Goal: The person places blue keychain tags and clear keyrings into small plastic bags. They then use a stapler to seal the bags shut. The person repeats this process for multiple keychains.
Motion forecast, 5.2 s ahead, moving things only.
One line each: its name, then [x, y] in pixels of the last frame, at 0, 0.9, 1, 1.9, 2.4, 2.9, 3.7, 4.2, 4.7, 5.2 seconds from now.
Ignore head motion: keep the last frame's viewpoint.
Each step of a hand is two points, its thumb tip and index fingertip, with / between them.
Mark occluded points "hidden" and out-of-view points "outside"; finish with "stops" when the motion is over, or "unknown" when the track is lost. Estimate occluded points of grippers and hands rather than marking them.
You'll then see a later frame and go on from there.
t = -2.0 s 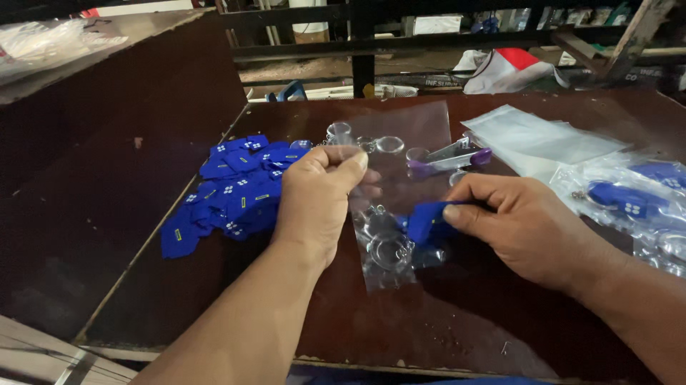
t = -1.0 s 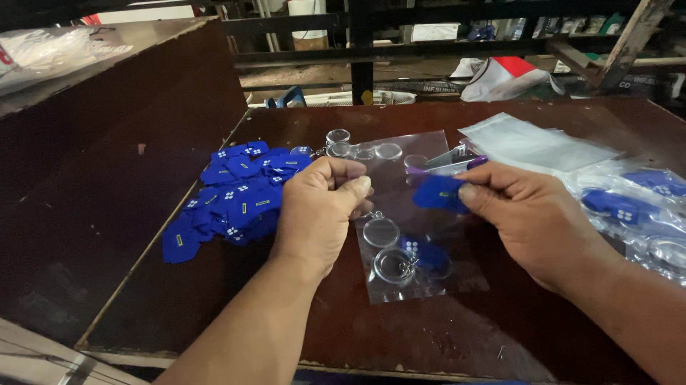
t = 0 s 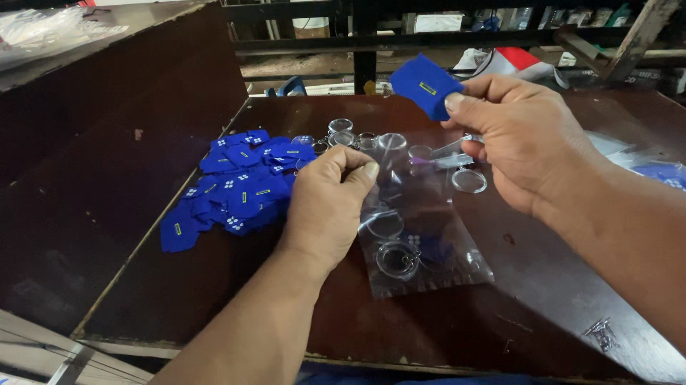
clear plastic bag with keychain parts: [420, 214] [421, 210] [421, 210] [419, 209] [415, 177] [429, 174] [424, 148] [432, 183] [425, 189] [419, 190]
blue keychain tag with yellow label: [427, 88] [424, 128] [424, 129] [420, 140] [430, 111] [443, 109] [425, 95] [421, 183] [421, 185] [406, 161]
left hand: [374, 168]/[376, 178] [371, 166]/[373, 170] [371, 165]/[373, 168] [367, 165]/[372, 164] [388, 160]/[382, 152] [385, 185]/[390, 171] [389, 186]/[388, 167] [382, 194]/[389, 177] [393, 188]/[398, 183] [380, 165]/[382, 178]
right hand: [448, 102]/[449, 98] [481, 108]/[456, 115] [478, 115]/[455, 116] [456, 157]/[444, 161] [467, 117]/[461, 127] [469, 122]/[469, 122] [471, 101]/[455, 100] [455, 151]/[445, 146] [464, 181]/[452, 175] [459, 175]/[443, 174]

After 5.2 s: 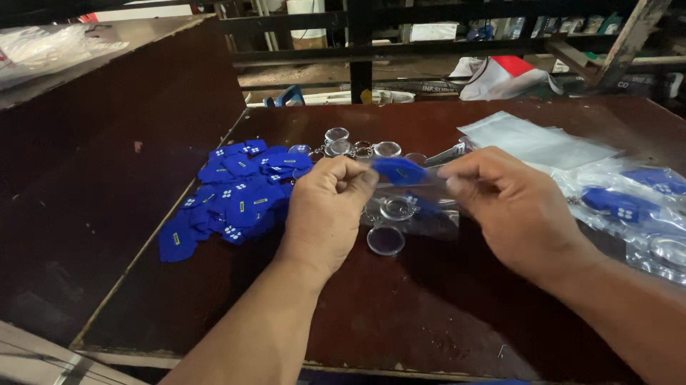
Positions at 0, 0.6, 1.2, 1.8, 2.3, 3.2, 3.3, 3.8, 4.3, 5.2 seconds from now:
clear plastic bag with keychain parts: [413, 199] [427, 167] [418, 169] [425, 171] [418, 178] [428, 159] [433, 168] [442, 166] [449, 166] [421, 170]
blue keychain tag with yellow label: [400, 171] [408, 127] [402, 144] [403, 146] [392, 157] [399, 148] [403, 152] [408, 161] [408, 161] [400, 184]
clear round keyring: [385, 240] [385, 240] [385, 240] [381, 266] [376, 272] stops
left hand: [374, 175]/[377, 187] [393, 191]/[369, 147] [396, 206]/[397, 201] [397, 194]/[389, 208] [390, 184]/[375, 211] [396, 194]/[397, 197] [390, 193]/[392, 202] [408, 217]/[400, 211] [391, 196]/[393, 188] [398, 132]/[385, 170]
right hand: [451, 184]/[436, 183] [468, 121]/[456, 132] [471, 108]/[450, 133] [473, 124]/[463, 142] [467, 125]/[464, 141] [463, 173]/[454, 178] [464, 171]/[457, 179] [457, 182]/[455, 185] [456, 181]/[451, 181] [442, 190]/[436, 191]

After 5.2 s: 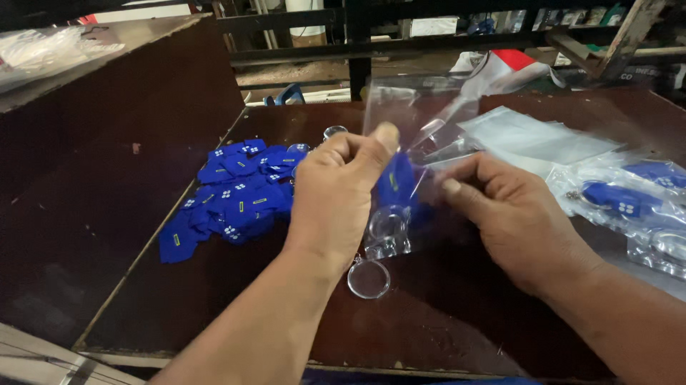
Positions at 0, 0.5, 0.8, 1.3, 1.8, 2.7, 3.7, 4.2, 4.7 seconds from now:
clear plastic bag with keychain parts: [416, 166] [442, 123] [432, 164] [429, 163] [431, 159] [433, 157] [437, 197] [440, 228] [451, 237]
blue keychain tag with yellow label: [396, 181] [405, 152] [404, 184] [400, 181] [404, 171] [411, 175] [410, 219] [412, 244] [432, 243]
clear round keyring: [369, 279] [369, 279] [369, 279] [369, 279] [365, 271] [350, 218] hidden hidden [319, 230]
left hand: [392, 128]/[380, 167] [390, 173]/[389, 151] [391, 209]/[393, 203] [356, 175]/[349, 143] [383, 236]/[366, 239] [377, 233]/[361, 213] [398, 169]/[390, 204] [417, 185]/[407, 185] [435, 224]/[428, 226]
right hand: [438, 186]/[432, 188] [464, 167]/[457, 162] [443, 188]/[432, 187] [448, 186]/[441, 185] [453, 185]/[446, 185] [447, 189]/[437, 184] [462, 177]/[448, 183] [461, 175]/[453, 170] [461, 136]/[461, 149]

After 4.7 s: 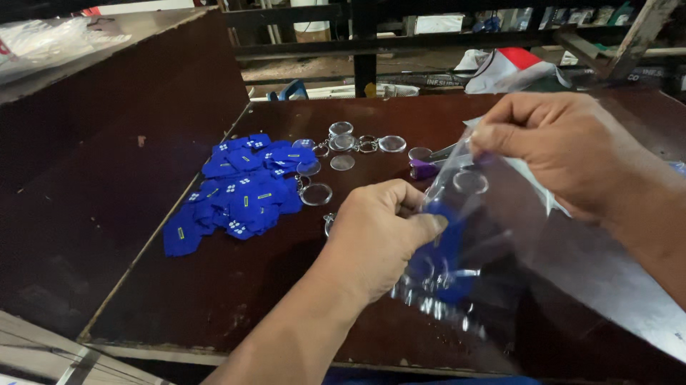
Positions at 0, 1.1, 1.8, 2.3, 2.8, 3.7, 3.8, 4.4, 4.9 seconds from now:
clear plastic bag with keychain parts: [461, 235] [436, 205] [437, 201] [462, 186] [435, 178] [477, 187] [456, 165] [461, 173] [443, 176]
blue keychain tag with yellow label: [441, 241] [422, 223] [429, 218] [448, 202] [435, 205] [465, 209] [454, 189] [457, 191] [446, 206]
left hand: [445, 222]/[437, 224] [401, 171]/[418, 190] [404, 181]/[388, 214] [441, 204]/[425, 192] [431, 192]/[409, 222] [447, 240]/[440, 222] [437, 219]/[430, 214] [432, 213]/[433, 206] [418, 215]/[421, 186]
right hand: [472, 134]/[472, 147] [464, 176]/[466, 187] [473, 184]/[456, 148] [495, 172]/[481, 161] [476, 180]/[461, 186] [482, 192]/[479, 172] [516, 155]/[475, 162] [478, 179]/[463, 158] [469, 187]/[457, 166]

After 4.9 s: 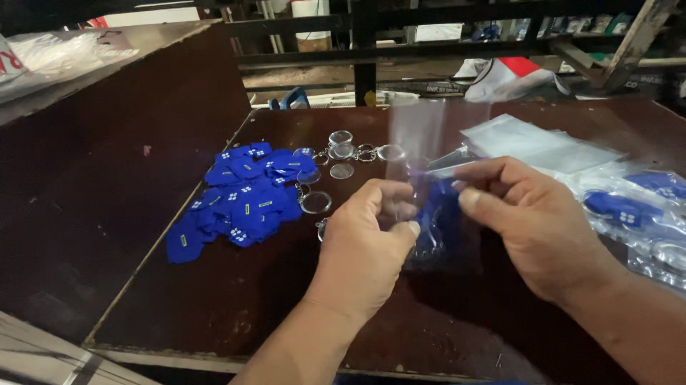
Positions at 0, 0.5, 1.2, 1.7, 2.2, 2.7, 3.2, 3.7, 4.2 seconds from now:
clear plastic bag with keychain parts: [436, 187] [439, 223] [441, 202] [433, 206] [444, 198] [425, 230] [417, 226] [453, 261] [411, 221]
blue keychain tag with yellow label: [439, 216] [449, 254] [445, 237] [445, 244] [433, 238] [433, 253] [425, 258] [449, 285] [421, 250]
left hand: [412, 225]/[415, 197] [430, 230]/[428, 233] [409, 195]/[417, 217] [439, 229]/[433, 216] [410, 211]/[414, 222] [400, 202]/[411, 221] [416, 210]/[416, 211] [427, 235]/[441, 207] [387, 200]/[395, 183]
right hand: [462, 197]/[450, 177] [453, 208]/[458, 203] [460, 211]/[450, 202] [459, 210]/[458, 199] [457, 208]/[453, 196] [453, 211]/[432, 174] [444, 219]/[422, 196] [447, 218]/[436, 209] [442, 244]/[423, 175]

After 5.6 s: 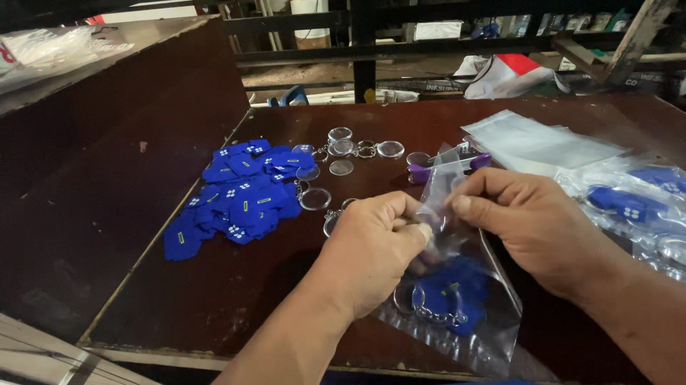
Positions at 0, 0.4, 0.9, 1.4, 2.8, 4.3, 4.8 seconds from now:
clear plastic bag with keychain parts: [456, 267] [459, 269] [462, 270] [456, 272] [448, 254] [454, 270] [462, 264]
blue keychain tag with yellow label: [451, 290] [454, 292] [454, 287] [451, 296] [448, 270] [457, 270] [469, 262]
left hand: [429, 232]/[434, 237] [419, 241]/[442, 241] [426, 230]/[439, 226] [421, 242]/[441, 247] [410, 216]/[429, 213] [421, 212]/[424, 225] [430, 212]/[431, 206]
right hand: [454, 204]/[449, 216] [461, 195]/[442, 203] [457, 187]/[456, 197] [461, 180]/[441, 199] [453, 205]/[432, 206] [444, 203]/[437, 219] [462, 212]/[448, 206]

